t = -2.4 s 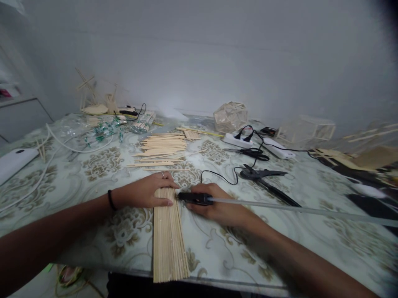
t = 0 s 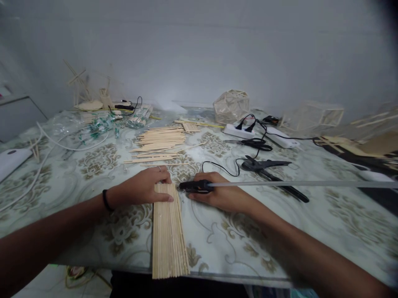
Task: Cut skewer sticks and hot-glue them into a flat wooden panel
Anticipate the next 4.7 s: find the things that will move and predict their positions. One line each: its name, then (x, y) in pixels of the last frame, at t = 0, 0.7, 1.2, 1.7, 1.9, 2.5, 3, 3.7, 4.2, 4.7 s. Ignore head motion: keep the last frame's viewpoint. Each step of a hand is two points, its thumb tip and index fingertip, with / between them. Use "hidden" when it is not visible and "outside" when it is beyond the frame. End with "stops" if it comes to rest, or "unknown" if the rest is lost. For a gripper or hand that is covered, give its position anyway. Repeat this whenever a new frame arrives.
black hot glue gun: (197, 186) (197, 188) (209, 165) stops
flat panel of wooden skewers: (169, 229) (169, 230) (175, 224) (173, 221) stops
left hand: (173, 200)/(169, 187) (173, 200)/(169, 186) (169, 197)/(167, 183) (165, 196)/(158, 183) (165, 196)/(158, 183) (164, 195)/(156, 184) (163, 195)/(158, 184) (164, 195)/(158, 182) stops
right hand: (189, 195)/(195, 195) (191, 197)/(197, 196) (226, 171)/(212, 161) (206, 251)/(209, 237) (206, 253)/(209, 242) (203, 246)/(207, 245) stops

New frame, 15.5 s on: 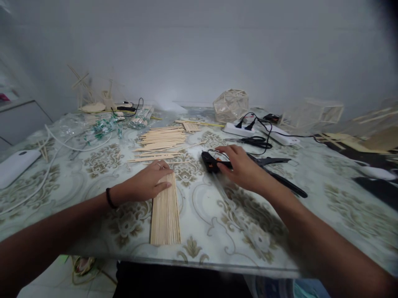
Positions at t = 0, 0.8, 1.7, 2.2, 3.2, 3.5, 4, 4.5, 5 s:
black hot glue gun: (211, 163) (205, 159) (190, 166) (190, 166) (191, 168) (189, 168) (190, 170) (191, 173) (192, 176)
left hand: (170, 184)/(176, 177) (169, 172)/(168, 164) (163, 156)/(150, 166) (171, 188)/(167, 174) stops
right hand: (216, 164)/(210, 153) (206, 167)/(208, 170) (191, 172)/(193, 175) (191, 172)/(189, 172) (192, 174)/(194, 178) (190, 174)/(190, 174) (192, 177)/(192, 178) (193, 180)/(191, 180) (193, 183)/(190, 182)

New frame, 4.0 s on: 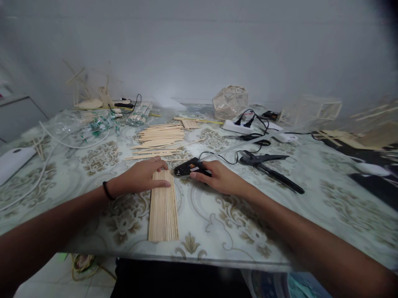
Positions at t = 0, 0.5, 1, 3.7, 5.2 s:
black hot glue gun: (189, 167) (189, 170) (190, 173) (192, 191) (193, 206)
right hand: (190, 174)/(191, 175) (191, 177)/(190, 177) (192, 180)/(188, 179) (195, 201)/(192, 198) (199, 216)/(199, 216)

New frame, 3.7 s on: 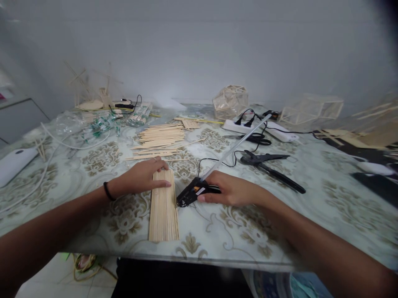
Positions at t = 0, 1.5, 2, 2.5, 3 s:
black hot glue gun: (193, 191) (194, 206) (195, 214) (193, 214) (194, 207)
right hand: (195, 201)/(193, 198) (200, 215)/(200, 215) (200, 223)/(199, 222) (198, 223)/(201, 222) (198, 215)/(207, 215)

